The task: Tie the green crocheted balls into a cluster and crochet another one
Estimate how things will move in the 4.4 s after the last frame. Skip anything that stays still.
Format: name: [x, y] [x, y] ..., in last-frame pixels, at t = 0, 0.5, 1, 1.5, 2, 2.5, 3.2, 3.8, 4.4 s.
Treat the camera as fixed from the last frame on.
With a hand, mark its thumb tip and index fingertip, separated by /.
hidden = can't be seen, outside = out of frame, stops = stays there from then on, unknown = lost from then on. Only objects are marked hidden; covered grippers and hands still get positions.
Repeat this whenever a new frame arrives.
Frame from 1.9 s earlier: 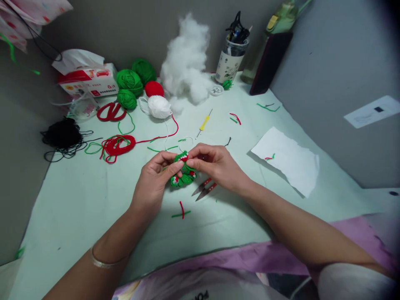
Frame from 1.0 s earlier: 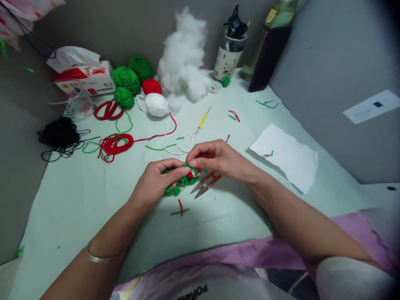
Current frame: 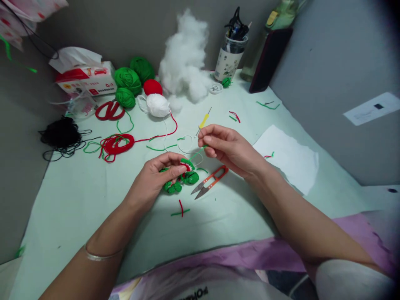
cluster of green crocheted balls with red and white trim: [181, 178] [177, 170] [177, 171] [178, 173] [177, 172] [178, 173] [184, 179] stops
metal yarn needle: [198, 133] [187, 156] [188, 161] [188, 161] [187, 162] hidden hidden hidden [194, 152]
left hand: [188, 166]/[186, 162] [177, 157]/[175, 155] [179, 160]/[179, 159] [183, 161]/[179, 161] [179, 158]/[174, 158] [183, 161]/[179, 162] [192, 168]/[189, 174] [194, 171]/[192, 175] [195, 172]/[189, 175]
right hand: [199, 138]/[200, 138] [192, 157]/[188, 162] [195, 161]/[190, 166] [184, 160]/[187, 164] [188, 162]/[180, 160] [182, 160]/[186, 158] [190, 153]/[193, 157] [184, 163]/[191, 168] [191, 142]/[197, 148]

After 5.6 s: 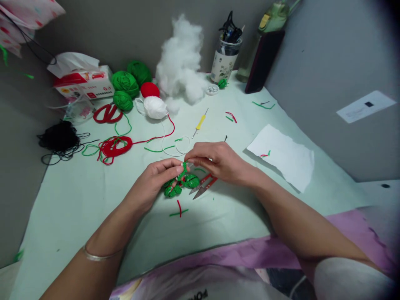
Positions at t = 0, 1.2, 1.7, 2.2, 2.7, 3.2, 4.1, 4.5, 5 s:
cluster of green crocheted balls with red and white trim: [181, 181] [175, 175] [175, 176] [163, 171] [164, 172] [166, 162] [171, 159] [168, 145] [164, 153]
orange thread snips: [204, 185] [198, 150] [187, 157] [203, 170] [201, 195] stops
left hand: [187, 167]/[186, 175] [180, 159]/[181, 158] [179, 160]/[178, 160] [164, 149]/[163, 155] [163, 148]/[163, 154] [150, 142]/[150, 143] [171, 156]/[169, 156] [170, 154]/[169, 150] [163, 152]/[166, 140]
right hand: [190, 158]/[185, 165] [201, 155]/[187, 152] [185, 158]/[177, 161] [197, 183]/[187, 180] [180, 177]/[171, 166] [182, 149]/[185, 152] [174, 139]/[178, 139] [172, 113]/[179, 114] [162, 123]/[167, 125]

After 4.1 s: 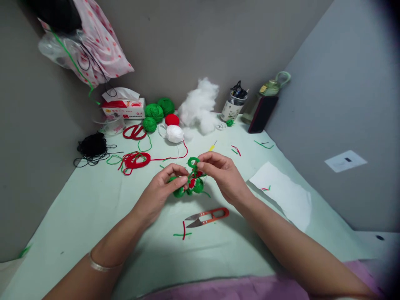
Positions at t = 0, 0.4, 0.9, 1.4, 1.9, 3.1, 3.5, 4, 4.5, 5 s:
cluster of green crocheted balls with red and white trim: [189, 178] [190, 167] [189, 173] [187, 173] [188, 177] [178, 179] [173, 179] [171, 181] [168, 177] [167, 177]
small green crocheted ball with yarn tail: [230, 122] [230, 122] [230, 122] [230, 122] [230, 122] [230, 122] [230, 122] [229, 122] [220, 138] hidden
left hand: [190, 176]/[187, 176] [189, 175]/[188, 171] [186, 172]/[187, 162] [185, 176]/[184, 164] [191, 179]/[189, 166] [181, 174]/[177, 176] [173, 164]/[171, 168] [174, 165]/[172, 171] [172, 169]/[172, 160] [193, 182]/[199, 191]
right hand: [196, 164]/[198, 164] [199, 145]/[202, 146] [191, 151]/[193, 153] [188, 153]/[191, 155] [195, 147]/[196, 151] [180, 161]/[183, 163] [200, 137]/[198, 139] [231, 119]/[235, 119] [219, 127]/[222, 129] [201, 177]/[199, 181]

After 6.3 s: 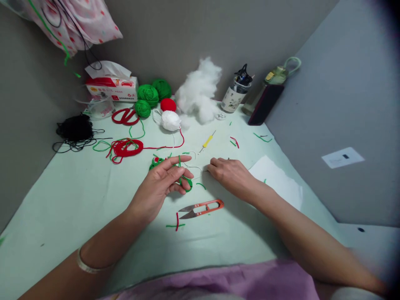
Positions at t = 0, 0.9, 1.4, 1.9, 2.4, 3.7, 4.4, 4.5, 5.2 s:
metal yarn needle: hidden [196, 161] [193, 171] [193, 171] [192, 171] [192, 170] [193, 171] [192, 171] [191, 176]
left hand: [188, 167]/[191, 159] [190, 177]/[197, 165] [190, 179]/[195, 162] [189, 180]/[195, 163] [189, 182]/[192, 164] [186, 181]/[200, 164] [184, 179]/[197, 171] [183, 177]/[194, 172] [185, 173]/[182, 178]
right hand: [219, 171]/[215, 176] [196, 176]/[197, 175] [193, 173]/[192, 183] [193, 175]/[194, 184] [194, 176]/[193, 184] [194, 176]/[194, 183] [193, 174]/[194, 181] [193, 174]/[193, 180] [194, 177]/[188, 182]

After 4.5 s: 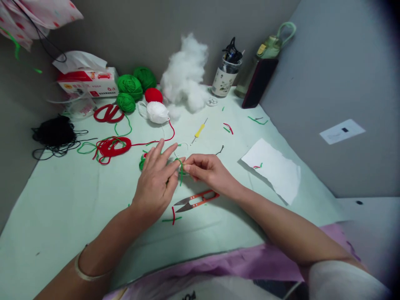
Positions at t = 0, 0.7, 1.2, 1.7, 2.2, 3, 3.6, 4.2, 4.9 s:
cluster of green crocheted balls with red and white trim: [144, 163] hidden hidden hidden hidden hidden [164, 171] [168, 177] [174, 179]
small green crocheted ball with yarn tail: hidden [174, 178] [176, 173] [176, 172] [178, 169] [185, 182] [192, 182] stops
metal yarn needle: [181, 163] [181, 169] [183, 166] [182, 163] [184, 163] [181, 161] [194, 151] [181, 174] hidden
left hand: [173, 171]/[185, 165] [174, 166]/[172, 172] [171, 168]/[164, 171] [169, 161]/[166, 157] [164, 157]/[166, 153] [175, 164]/[173, 152] [163, 171]/[166, 167] [172, 173]/[172, 175] [174, 160]/[176, 168]
right hand: [181, 166]/[183, 173] [184, 170]/[179, 175] [183, 168]/[181, 173] [185, 165]/[184, 168] [187, 163]/[186, 167] [206, 149]/[213, 151] [193, 152]/[195, 156] [178, 178]/[186, 177] [183, 169]/[187, 169]

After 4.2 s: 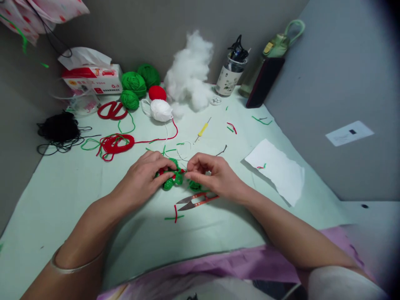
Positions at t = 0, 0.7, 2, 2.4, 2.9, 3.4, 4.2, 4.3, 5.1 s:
cluster of green crocheted balls with red and white trim: [171, 175] [178, 178] [184, 175] [184, 175] [183, 177] [183, 179] [180, 179] [180, 179] [180, 185]
metal yarn needle: [184, 172] hidden [191, 162] [191, 162] hidden hidden hidden [190, 179] [191, 173]
left hand: [175, 172]/[175, 173] [179, 158]/[180, 166] [185, 164]/[187, 161] [185, 165]/[187, 161] [188, 168]/[187, 166] [190, 172]/[184, 171] [187, 170]/[183, 167] [188, 169]/[184, 165] [193, 177]/[183, 166]
right hand: [182, 176]/[189, 175] [187, 168]/[192, 167] [191, 163]/[196, 162] [191, 164]/[196, 164] [195, 169]/[191, 173] [195, 174]/[185, 175] [193, 167]/[194, 163] [195, 164]/[196, 161] [190, 177]/[186, 175]

